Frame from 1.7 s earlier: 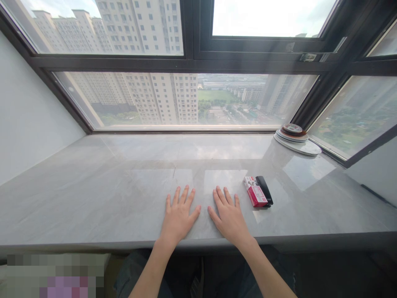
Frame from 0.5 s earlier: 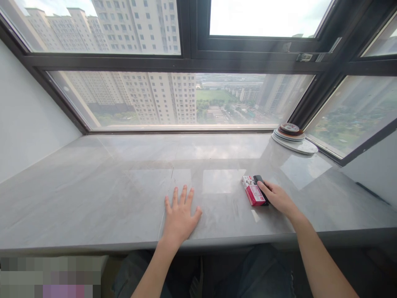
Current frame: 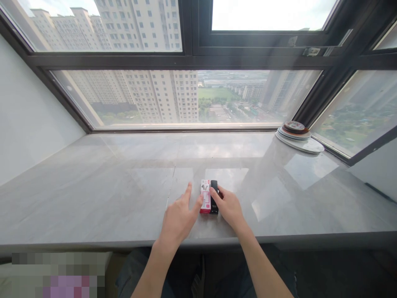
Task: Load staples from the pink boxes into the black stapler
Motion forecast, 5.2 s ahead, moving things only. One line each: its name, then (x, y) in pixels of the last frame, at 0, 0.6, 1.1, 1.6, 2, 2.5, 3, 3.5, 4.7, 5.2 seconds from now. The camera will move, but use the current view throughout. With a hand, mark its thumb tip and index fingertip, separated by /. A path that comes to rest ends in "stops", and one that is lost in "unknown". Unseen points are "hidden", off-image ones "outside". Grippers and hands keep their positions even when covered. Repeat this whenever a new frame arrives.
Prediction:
black stapler: (214, 196) (223, 204) (223, 203) (222, 205) (220, 200) (219, 197) (222, 197) stops
small white box: (205, 185) (197, 187) (197, 187) (198, 179) stops
pink staple box: (205, 199) (184, 198) (167, 206) (164, 212) stops
pink staple box: hidden (194, 207) (194, 207) (202, 212) (210, 217) (208, 216) (208, 216) (208, 214) (205, 214) (210, 213)
left hand: (199, 199)/(192, 184) (189, 198)/(183, 187) (171, 203)/(168, 198) (199, 202)/(197, 189) (213, 225)/(214, 208) (205, 224)/(207, 205) (206, 222)/(204, 213) (204, 221)/(203, 210) (198, 221)/(195, 212) (209, 215)/(207, 203)
right hand: (214, 189)/(214, 194) (223, 196)/(221, 195) (222, 197)/(222, 194) (221, 204)/(225, 197) (221, 202)/(214, 192) (236, 182)/(228, 184) (219, 209)/(221, 219) (216, 202)/(214, 201) (217, 208)/(218, 212) (232, 206)/(236, 206)

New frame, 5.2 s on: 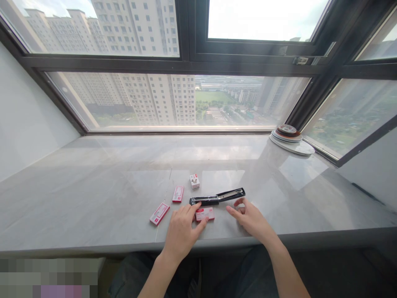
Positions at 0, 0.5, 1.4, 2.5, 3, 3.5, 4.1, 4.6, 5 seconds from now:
black stapler: (217, 199) (204, 195) (204, 196) (212, 201) (160, 201) (155, 201) stops
small white box: (194, 180) (194, 180) (194, 180) (192, 185) (154, 192) (148, 191) stops
pink staple box: (205, 214) (203, 213) (160, 215) hidden hidden hidden hidden (143, 210) (143, 210)
left hand: (204, 216)/(202, 204) (208, 218)/(202, 208) (169, 215)/(165, 215) (197, 197)/(198, 186) (152, 204)/(159, 193) (141, 201)/(151, 191) (150, 205)/(155, 194) (199, 209)/(197, 193) (199, 209)/(198, 193)
right hand: (227, 207)/(231, 207) (203, 198)/(207, 194) (204, 198)/(206, 195) (213, 200)/(209, 198) (159, 206)/(159, 198) (152, 207)/(152, 199) (208, 198)/(206, 187) (215, 208)/(216, 192) unknown

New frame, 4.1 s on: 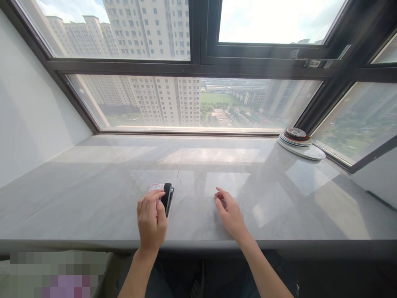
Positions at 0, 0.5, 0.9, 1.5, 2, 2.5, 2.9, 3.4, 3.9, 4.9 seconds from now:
left hand: (163, 202)/(168, 192) (208, 210)/(207, 193) stops
right hand: (218, 199)/(216, 188) (225, 209)/(225, 193) unknown

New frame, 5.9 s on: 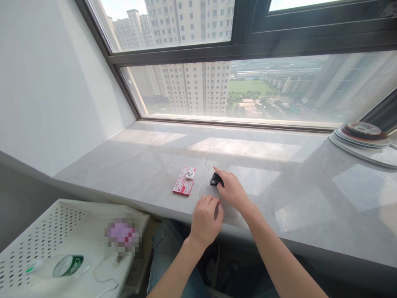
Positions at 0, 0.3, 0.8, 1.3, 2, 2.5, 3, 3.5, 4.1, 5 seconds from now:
black stapler: (217, 180) (230, 183) (247, 187) (247, 187) (247, 187) (247, 187) (247, 187) (247, 187) (257, 192) (256, 191)
pink staple box: (187, 187) (187, 187) (187, 187) (209, 204) (247, 206) (237, 205) (238, 204) (247, 206) stops
left hand: (220, 207)/(225, 204) (228, 202)/(230, 188) (225, 200)/(226, 187) (209, 208)/(214, 198) (237, 210)/(239, 194) (236, 210)/(239, 193) (236, 210)/(239, 194) (235, 202)/(238, 197) (235, 198)/(233, 192) (236, 199)/(233, 193)
right hand: (220, 183)/(213, 168) (227, 184)/(228, 178) (271, 188)/(269, 184) (254, 207)/(251, 207) (258, 201)/(259, 203) (248, 201)/(246, 205) (245, 202)/(244, 203) (252, 212)/(250, 202) (244, 196)/(241, 194) (259, 196)/(257, 201)

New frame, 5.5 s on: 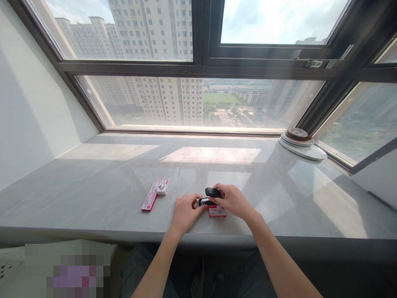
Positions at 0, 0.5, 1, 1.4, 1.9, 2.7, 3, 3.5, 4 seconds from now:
black stapler: (213, 196) (223, 196) (222, 202) (217, 202) stops
pink staple box: (149, 202) (149, 202) (149, 202) (158, 207) (171, 214) (210, 207) (209, 207) (209, 207) hidden
pink staple box: (155, 187) (155, 187) (155, 187) (155, 187) (155, 187) (155, 187) (156, 194) (157, 208) (210, 205)
pink staple box: (217, 212) (217, 212) (207, 210) (209, 211) (209, 211) (209, 211) (209, 211) hidden hidden
left hand: (207, 206)/(205, 201) (204, 213)/(222, 206) (203, 219)/(210, 200) (173, 200)/(168, 190) (173, 227)/(173, 202) (212, 220)/(215, 197) (167, 186)/(172, 176) (160, 215)/(158, 206) (216, 219)/(215, 197)
right hand: (213, 197)/(217, 197) (225, 196)/(226, 194) (225, 201)/(221, 194) (225, 199)/(221, 193) (222, 201)/(220, 195) stops

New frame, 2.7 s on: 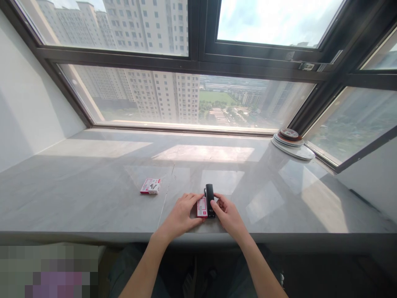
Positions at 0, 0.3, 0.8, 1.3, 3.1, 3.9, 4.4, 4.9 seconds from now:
black stapler: (210, 200) (209, 200) (210, 201) (210, 200) (268, 187) stops
small white box: (154, 185) (156, 186) (155, 186) (155, 186) (254, 179) stops
pink staple box: (146, 186) (147, 194) (148, 207) (202, 204) (263, 191) stops
left hand: (205, 220)/(208, 195) (158, 185)/(163, 175) (151, 215)/(149, 206) (208, 218)/(207, 196) (258, 186)/(252, 186) (191, 199)/(192, 186) unknown
right hand: (214, 201)/(212, 196) (214, 201)/(212, 196) (214, 201)/(213, 194) (213, 201)/(212, 196) (268, 203)/(262, 194) (215, 204)/(217, 189) unknown

